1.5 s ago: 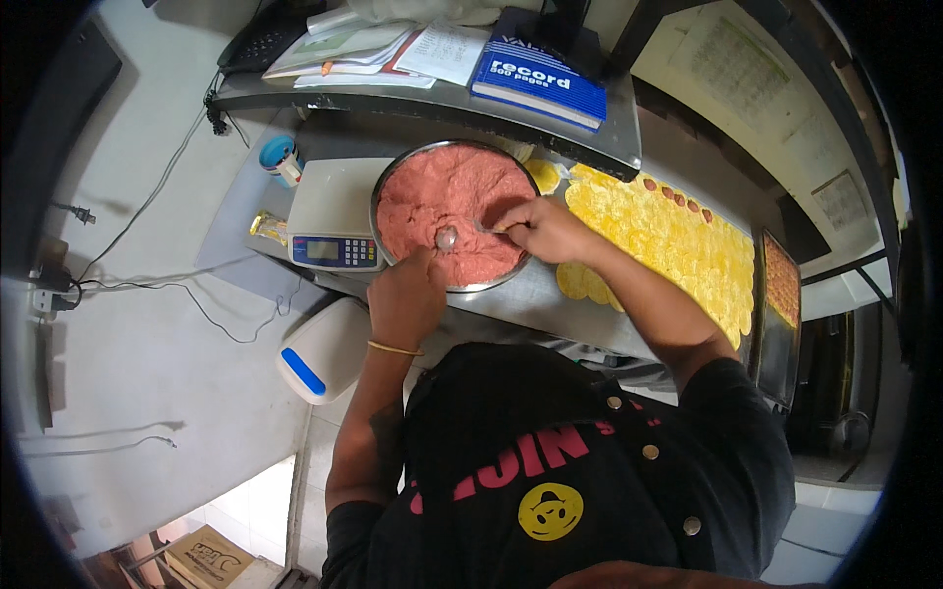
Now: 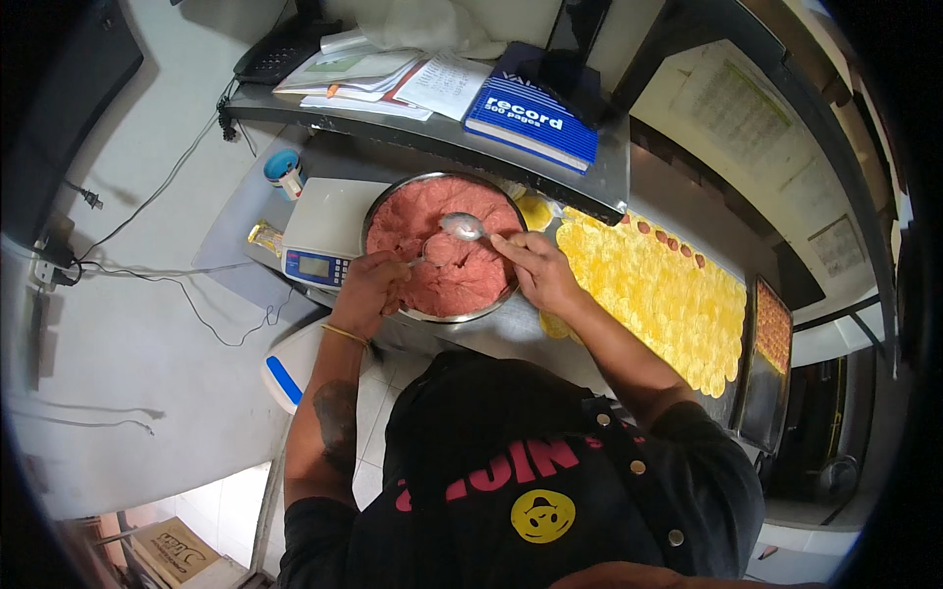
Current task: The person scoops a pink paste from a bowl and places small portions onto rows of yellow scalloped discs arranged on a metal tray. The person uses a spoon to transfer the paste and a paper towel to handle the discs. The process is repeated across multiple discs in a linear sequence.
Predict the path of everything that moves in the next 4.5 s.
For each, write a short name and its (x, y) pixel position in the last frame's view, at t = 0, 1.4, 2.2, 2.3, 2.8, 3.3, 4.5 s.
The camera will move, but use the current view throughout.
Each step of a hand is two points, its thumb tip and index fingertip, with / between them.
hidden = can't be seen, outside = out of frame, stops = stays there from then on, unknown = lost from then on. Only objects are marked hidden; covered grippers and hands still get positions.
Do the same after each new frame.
metal tablespoon: (474, 231) (467, 266) (743, 274) (753, 278) (626, 290) (466, 204) (463, 236)
round metal measuring spoon: (421, 259) (428, 258) (408, 268) (401, 265) (423, 269) (426, 268) (428, 249)
left hand: (403, 266)/(401, 273) (420, 266)/(416, 263) (392, 279)/(387, 280) (382, 275)/(377, 275) (412, 283)/(405, 277) (410, 281)/(401, 288) (416, 262)/(423, 264)
right hand: (515, 263)/(491, 241) (499, 296)/(483, 273) (726, 310)/(731, 296) (739, 304)/(745, 293) (632, 315)/(631, 309) (492, 221)/(489, 214) (504, 275)/(481, 246)

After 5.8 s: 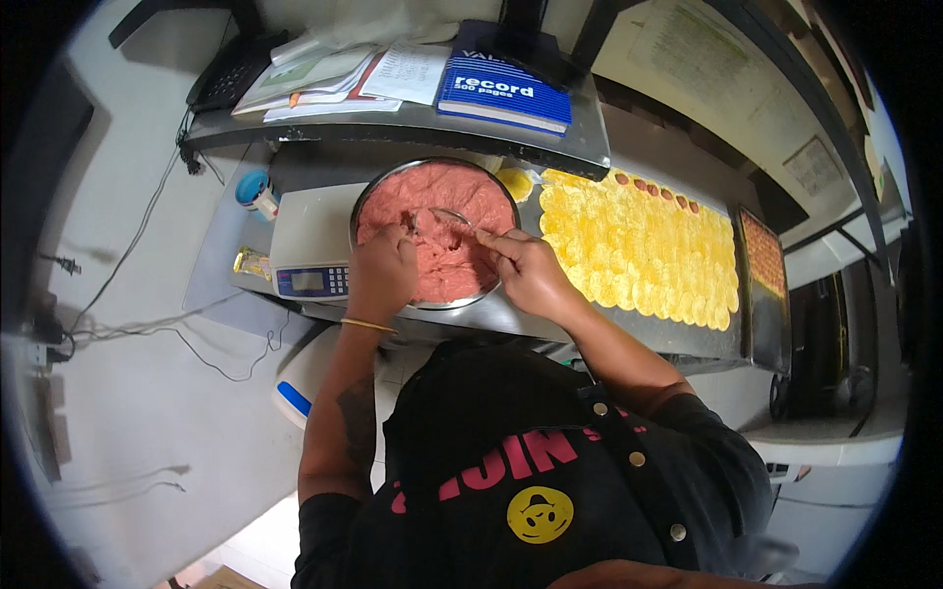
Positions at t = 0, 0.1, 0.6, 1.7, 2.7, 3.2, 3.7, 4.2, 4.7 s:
metal tablespoon: (463, 222) (458, 225) (456, 228) (758, 210) (520, 263) (482, 286) (450, 230) (442, 242) (470, 241)
round metal measuring spoon: (411, 228) (413, 230) (416, 236) (381, 257) (403, 243) (422, 280) (408, 235) (411, 243) (407, 249)
left hand: (403, 238)/(402, 243) (406, 242)/(404, 244) (408, 252)/(406, 254) (358, 274)/(352, 277) (381, 263)/(379, 264) (401, 297)/(404, 291) (394, 250)/(396, 257) (398, 253)/(402, 259) (386, 258)/(387, 261)
right hand: (500, 257)/(481, 236) (494, 259)/(474, 235) (498, 275)/(476, 244) (750, 242)/(754, 228) (557, 292)/(552, 278) (507, 307)/(502, 299) (477, 281)/(461, 245) (472, 293)/(453, 255) (505, 285)/(482, 251)

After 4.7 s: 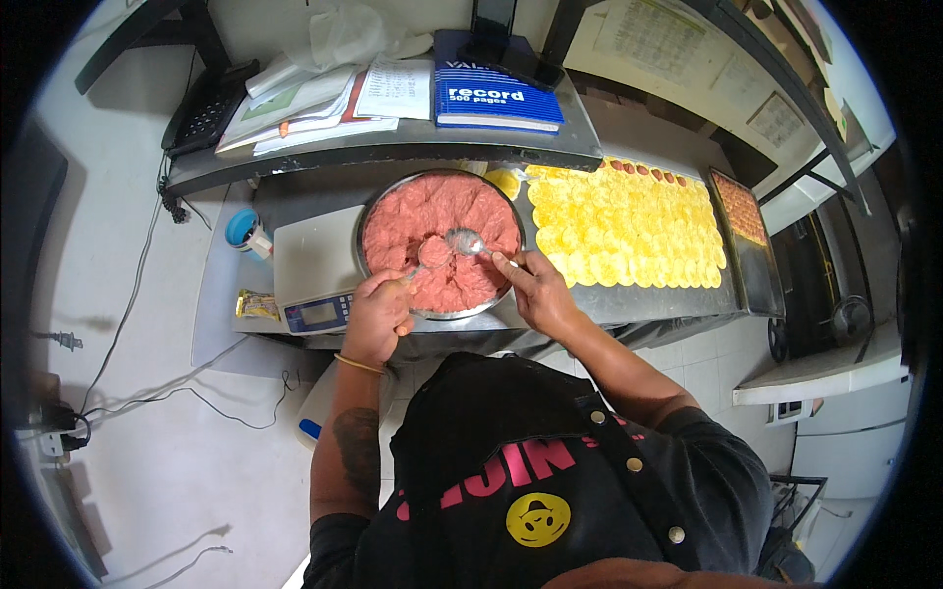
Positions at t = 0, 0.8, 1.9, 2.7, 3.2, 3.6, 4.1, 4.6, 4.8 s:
metal tablespoon: (477, 247) (468, 230) (476, 241) (581, 233) (747, 179) (696, 217) (472, 255) (437, 243) (455, 253)
round metal measuring spoon: (421, 265) (426, 235) (432, 254) (439, 263) (392, 283) (405, 279) (436, 269) (404, 288) (408, 282)
left hand: (402, 277)/(404, 280) (416, 245)/(415, 252) (420, 258)/(417, 266) (427, 279)/(428, 268) (375, 292)/(369, 297) (393, 287)/(382, 294) (425, 289)/(420, 287) (395, 313)/(394, 319) (397, 303)/(399, 308)
right hand: (517, 284)/(492, 255) (500, 270)/(482, 248) (512, 274)/(493, 254) (598, 259)/(590, 248) (742, 208)/(747, 195) (690, 232)/(689, 230) (515, 268)/(498, 257) (468, 239)/(468, 236) (478, 254)/(469, 254)

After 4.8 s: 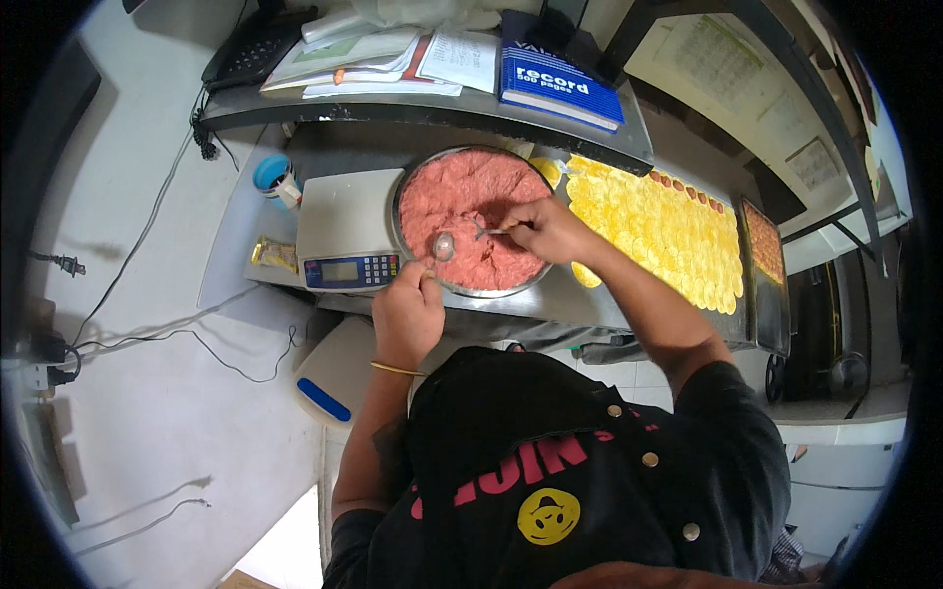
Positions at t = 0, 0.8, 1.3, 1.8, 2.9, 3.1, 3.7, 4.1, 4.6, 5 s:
metal tablespoon: (491, 231) (491, 211) (513, 214) (506, 211) (493, 240) (510, 243) (776, 217) (743, 232) (522, 225) (443, 182)
round metal measuring spoon: (441, 252) (458, 224) (440, 219) (454, 217) (469, 230) (468, 233) (413, 238) (413, 236) (464, 238) (447, 258)
left hand: (427, 272)/(427, 277) (445, 237)/(449, 244) (420, 236)/(423, 242) (443, 222)/(441, 228) (462, 252)/(455, 254) (453, 255)/(447, 259) (401, 244)/(392, 249) (409, 238)/(394, 247) (442, 263)/(439, 258) (436, 284)/(433, 287)
right hand: (514, 235)/(505, 234) (527, 256)/(508, 220) (545, 253)/(526, 223) (533, 252)/(518, 227) (527, 260)/(507, 245) (532, 267)/(515, 251) (769, 247)/(774, 235) (734, 247)/(738, 241) (563, 254)/(545, 235) (485, 179)/(464, 174)

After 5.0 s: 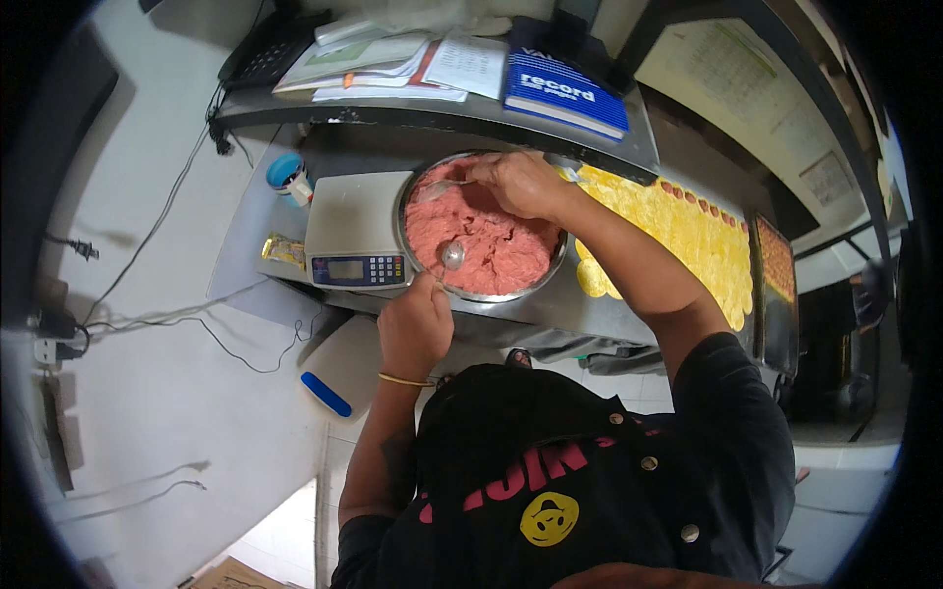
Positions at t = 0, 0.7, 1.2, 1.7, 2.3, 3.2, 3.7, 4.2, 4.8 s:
metal tablespoon: (449, 186) (496, 205) (521, 209) (508, 224) (511, 224) (525, 249) (682, 187) (605, 217) (490, 213)
round metal measuring spoon: (449, 261) (434, 232) (463, 224) (450, 231) (445, 212) (466, 240) (446, 245) (460, 245) (452, 261)
left hand: (437, 286)/(434, 289) (423, 267)/(424, 266) (441, 242)/(447, 246) (428, 250)/(433, 252) (442, 223)/(441, 228) (444, 260)/(442, 265) (428, 262)/(424, 267) (443, 262)/(446, 252) (440, 282)/(429, 288)
right hand: (492, 185)/(471, 179) (528, 222)/(514, 216) (550, 251)/(537, 218) (542, 259)/(523, 231) (539, 263)/(524, 235) (544, 274)/(530, 263) (678, 224)/(681, 208) (615, 242)/(609, 233) (517, 218)/(503, 210)

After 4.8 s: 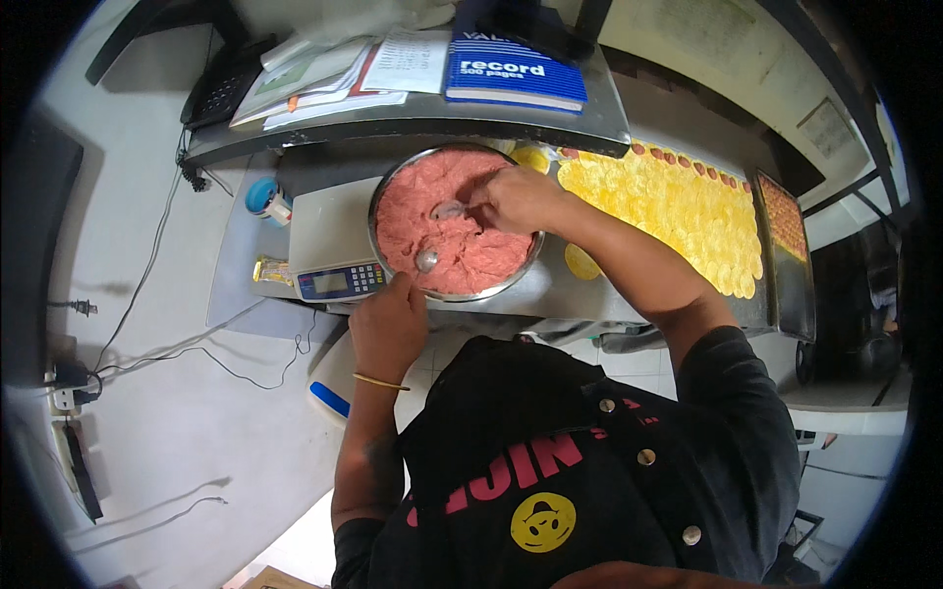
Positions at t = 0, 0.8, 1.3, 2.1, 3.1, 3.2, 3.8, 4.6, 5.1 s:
metal tablespoon: (461, 209) (486, 233) (469, 212) (466, 213) (470, 207) (455, 210) (473, 214) (548, 236) (665, 149)
round metal measuring spoon: (424, 265) (435, 275) (434, 237) (425, 227) (445, 248) (432, 233) (423, 226) (434, 241) (417, 248)
left hand: (413, 288)/(405, 295) (427, 301)/(422, 303) (425, 263)/(431, 271) (420, 251)/(428, 248) (431, 256)/(429, 262) (434, 244)/(432, 249) (417, 239)/(415, 246) (416, 260)/(412, 264) (398, 267)/(392, 277)
right hand: (489, 211)/(475, 204) (515, 243)/(501, 234) (504, 236)/(486, 218) (501, 257)/(480, 224) (508, 232)/(485, 213) (495, 237)/(475, 218) (512, 247)/(491, 227) (565, 266)/(555, 252) (670, 185)/(671, 165)

